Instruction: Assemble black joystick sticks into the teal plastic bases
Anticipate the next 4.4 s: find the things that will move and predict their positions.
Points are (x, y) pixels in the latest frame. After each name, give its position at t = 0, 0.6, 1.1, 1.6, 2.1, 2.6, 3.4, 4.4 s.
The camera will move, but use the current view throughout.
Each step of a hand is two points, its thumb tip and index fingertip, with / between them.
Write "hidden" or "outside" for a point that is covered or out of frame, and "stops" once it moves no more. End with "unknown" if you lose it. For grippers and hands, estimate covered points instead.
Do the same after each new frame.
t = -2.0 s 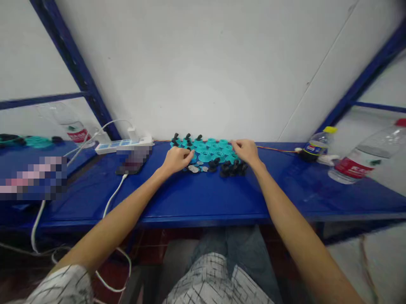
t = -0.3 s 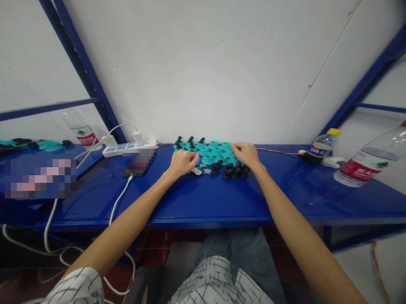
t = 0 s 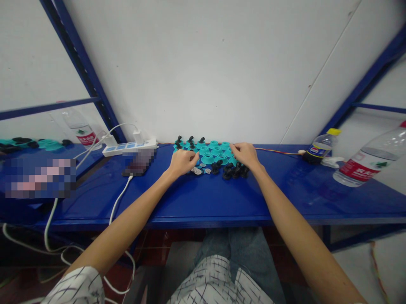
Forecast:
black joystick stick: (202, 140) (202, 140) (202, 140) (202, 140) (202, 140) (200, 140) (204, 144) (203, 149)
teal plastic base: (201, 145) (201, 145) (201, 145) (201, 145) (201, 145) (199, 146) (200, 150) (198, 153)
left hand: (199, 154)/(191, 166) (201, 153)/(193, 166) (199, 152)/(192, 164) (201, 154)/(194, 166) (200, 153)/(193, 165) (201, 154)/(196, 165) (204, 154)/(198, 142) (200, 154)/(203, 145)
right hand: (231, 145)/(232, 155) (231, 144)/(232, 153) (232, 144)/(233, 152) (232, 143)/(234, 153) (216, 137)/(216, 138) (202, 139)/(201, 138) (204, 140)/(205, 139) (202, 143)/(210, 155)

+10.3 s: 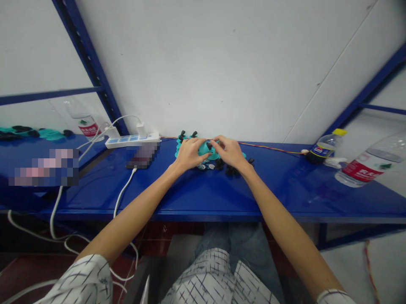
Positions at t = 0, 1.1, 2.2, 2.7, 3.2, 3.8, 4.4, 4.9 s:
black joystick stick: (209, 144) (216, 145) (255, 157) stops
left hand: (210, 154)/(208, 141) (210, 153)/(208, 141) (211, 153)/(207, 141) (212, 153)/(209, 140) (211, 144)/(207, 143) (214, 150)/(215, 146) (212, 154)/(213, 153) (212, 152)/(202, 157)
right hand: (211, 142)/(211, 143) (218, 144)/(216, 142) (253, 154)/(256, 157) (252, 143)/(259, 143) (210, 155)/(215, 150) (215, 150)/(221, 157) (216, 155)/(220, 161) (219, 153)/(224, 159)

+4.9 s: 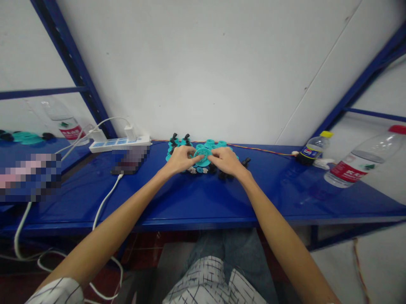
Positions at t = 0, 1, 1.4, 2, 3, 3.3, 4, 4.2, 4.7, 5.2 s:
teal plastic base: (203, 154) (198, 153) (197, 152) (197, 140) hidden hidden hidden hidden hidden hidden
black joystick stick: hidden hidden hidden (184, 143) (189, 146) (191, 145) (198, 145) (200, 148) stops
teal plastic base: hidden hidden hidden (185, 148) (186, 155) (187, 153) (194, 150) (196, 152) stops
left hand: (204, 156)/(194, 161) (204, 158)/(200, 138) (202, 157)/(198, 137) (179, 143)/(183, 143) (179, 146)/(183, 147) (181, 146)/(184, 148) (201, 155)/(198, 144) (202, 156)/(199, 147) stops
right hand: (211, 157)/(216, 163) (206, 154)/(201, 146) (202, 155)/(201, 156) (196, 138)/(200, 138) (187, 151)/(188, 150) (188, 149)/(189, 149) (200, 145)/(199, 146) (200, 146)/(205, 152) (200, 146)/(206, 156) (199, 147)/(204, 156)

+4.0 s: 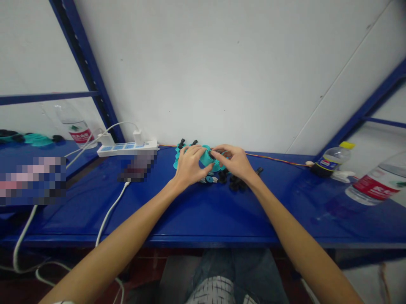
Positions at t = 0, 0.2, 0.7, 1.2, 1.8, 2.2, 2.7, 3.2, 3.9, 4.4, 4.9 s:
right hand: (212, 154)/(211, 155) (212, 155)/(216, 161) (212, 155)/(218, 165) (211, 156)/(216, 165) (214, 152)/(221, 166) (212, 154)/(221, 167) (212, 161)/(215, 163) (215, 163)/(209, 160) (213, 158)/(213, 156) (214, 159)/(211, 153) (212, 160)/(208, 157)

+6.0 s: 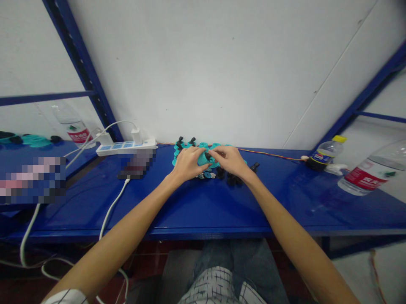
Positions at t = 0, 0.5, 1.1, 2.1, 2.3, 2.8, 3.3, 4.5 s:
black joystick stick: (208, 155) (209, 156) (209, 153) (209, 155) (210, 156) (242, 145) (249, 163) hidden
left hand: (209, 164)/(207, 152) (209, 164)/(208, 152) (213, 161)/(207, 151) (211, 164)/(207, 155) (213, 163)/(207, 155) (213, 161)/(206, 152) (213, 162)/(206, 152) (216, 153)/(216, 155)
right hand: (209, 151)/(209, 157) (210, 154)/(208, 154) (210, 151)/(209, 147) (214, 156)/(208, 153) (216, 157)/(210, 154) (243, 146)/(241, 144) (250, 161)/(246, 158) (212, 153)/(222, 165)

